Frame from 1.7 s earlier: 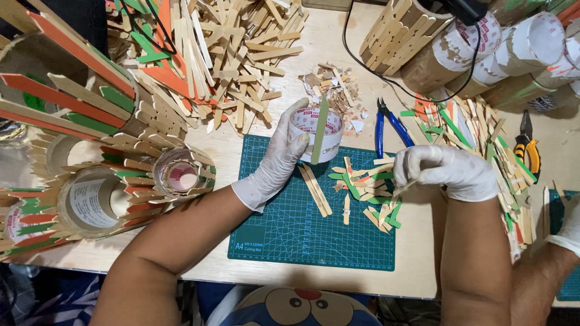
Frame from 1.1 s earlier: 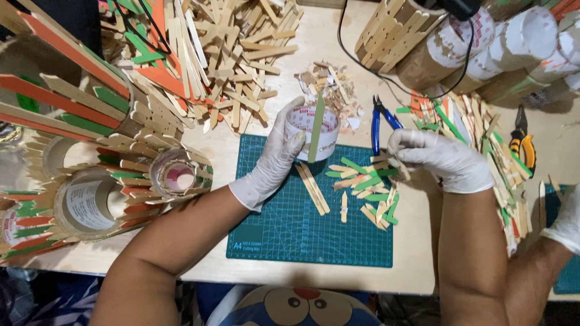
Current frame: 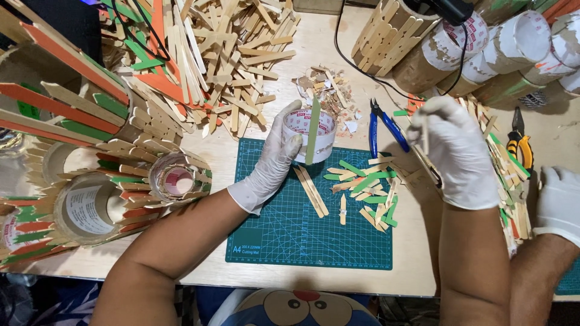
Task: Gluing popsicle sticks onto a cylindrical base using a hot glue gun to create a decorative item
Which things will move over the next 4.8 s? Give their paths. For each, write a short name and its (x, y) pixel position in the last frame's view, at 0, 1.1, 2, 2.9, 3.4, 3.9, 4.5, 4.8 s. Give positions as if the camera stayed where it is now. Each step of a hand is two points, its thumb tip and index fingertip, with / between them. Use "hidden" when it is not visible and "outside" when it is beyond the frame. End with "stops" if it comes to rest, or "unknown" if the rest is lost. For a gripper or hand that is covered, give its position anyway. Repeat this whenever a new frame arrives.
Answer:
short notched green stick piece: hidden hidden hidden hidden (386, 138) (328, 154) stops
left hand: (300, 139)/(299, 104) (299, 134)/(298, 99) (302, 139)/(301, 102) (315, 140)/(301, 98) (311, 138)/(306, 102) (305, 130)/(301, 100) (313, 136)/(307, 102) (316, 142)/(306, 105)
right hand: (423, 117)/(425, 111) (495, 108)/(484, 112) (440, 127)/(443, 112) (426, 130)/(425, 119) (384, 146)/(387, 120) (328, 150)/(333, 133) stops

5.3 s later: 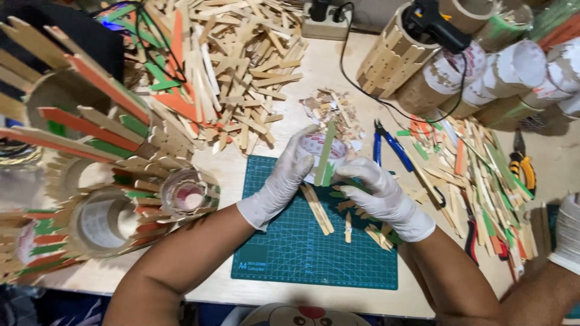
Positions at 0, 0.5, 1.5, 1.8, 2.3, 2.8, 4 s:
right hand: (338, 189)/(336, 171) (327, 189)/(335, 163) (326, 185)/(335, 161) (327, 182)/(336, 159) (327, 184)/(337, 156) (326, 183)/(338, 154) outside/(347, 303)

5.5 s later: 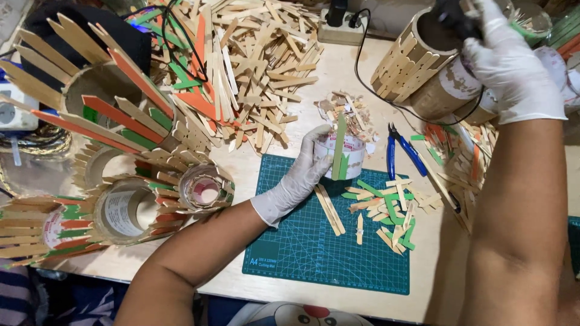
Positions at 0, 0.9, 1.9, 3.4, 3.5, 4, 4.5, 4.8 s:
black hot glue gun: (459, 22) (385, 159) (389, 180) (381, 185) stops
left hand: (332, 159)/(328, 128) (326, 148)/(324, 120) (337, 164)/(322, 123) stops
right hand: (469, 42)/outside (370, 180)/(358, 169) (371, 207)/(362, 178) (371, 197)/(382, 186) stops

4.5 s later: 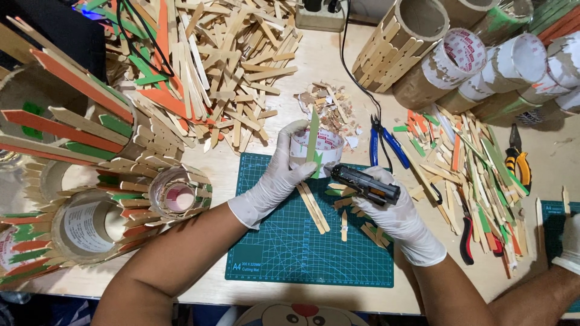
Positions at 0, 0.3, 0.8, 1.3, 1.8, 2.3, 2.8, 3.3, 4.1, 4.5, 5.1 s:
black hot glue gun: (365, 184) (365, 184) (367, 184) (366, 183) (366, 184) (364, 187) (403, 145) (440, 2) (438, 21) stops
right hand: (351, 196)/(362, 185) (354, 196)/(362, 184) (354, 194)/(364, 184) (351, 193)/(363, 185) (353, 193)/(364, 183) (351, 192)/(367, 199) (407, 167)/(414, 142) (437, 27)/outside (443, 210)/(435, 168) outside (505, 140)/(506, 137)

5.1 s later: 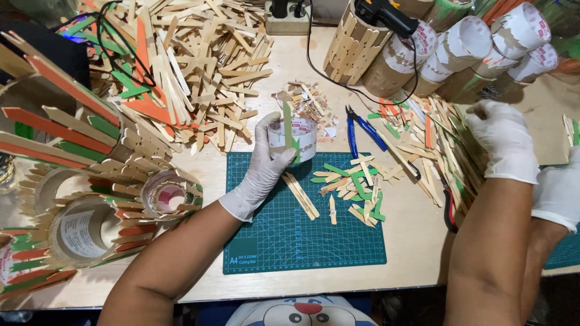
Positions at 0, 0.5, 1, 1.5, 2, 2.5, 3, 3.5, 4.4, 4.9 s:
long pointed green popsicle stick: hidden hidden (336, 145) (319, 144) (313, 143) (313, 141) (312, 142) (311, 143) (307, 135) (308, 135)
left hand: (294, 153)/(279, 117) (297, 151)/(278, 116) (305, 155)/(284, 117) (304, 157)/(288, 120) (306, 159)/(290, 119) (306, 159)/(290, 119) (305, 159)/(290, 120) (305, 159)/(290, 120) (303, 153)/(287, 116) (304, 155)/(286, 115)
right hand: (469, 116)/(469, 114) (469, 122)/(472, 124) (329, 147)/(335, 107) (318, 141)/(321, 99) (307, 141)/(313, 103) (308, 141)/(311, 106) (308, 139)/(312, 105) (305, 140)/(311, 105) (304, 171)/(311, 130) (302, 166)/(309, 135)

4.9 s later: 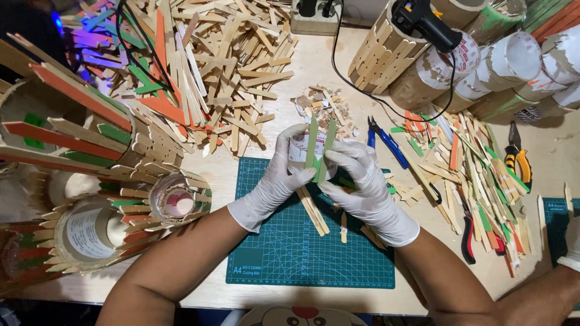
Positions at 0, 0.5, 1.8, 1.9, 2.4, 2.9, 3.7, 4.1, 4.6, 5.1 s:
black hot glue gun: (428, 24) (428, 24) (428, 24) (428, 24) (428, 24) (425, 13) (402, 147) (372, 171) (383, 163) (364, 172)
short notched green stick piece: (316, 169) (317, 169) (318, 166) (319, 166) (317, 165) (320, 166) (317, 163) (310, 160) stops
long pointed green popsicle stick: (326, 151) (327, 152) (327, 149) (328, 149) (326, 151) (330, 151) (326, 147) (317, 144) stops
right hand: (317, 182)/(327, 151) (318, 182)/(328, 151) (319, 185)/(325, 150) (320, 184)/(326, 149) (444, 77)/(422, 49) (440, 49)/outside (394, 174)/(394, 141) (360, 199)/(350, 170) (361, 181)/(359, 165) (349, 184)/(351, 171)

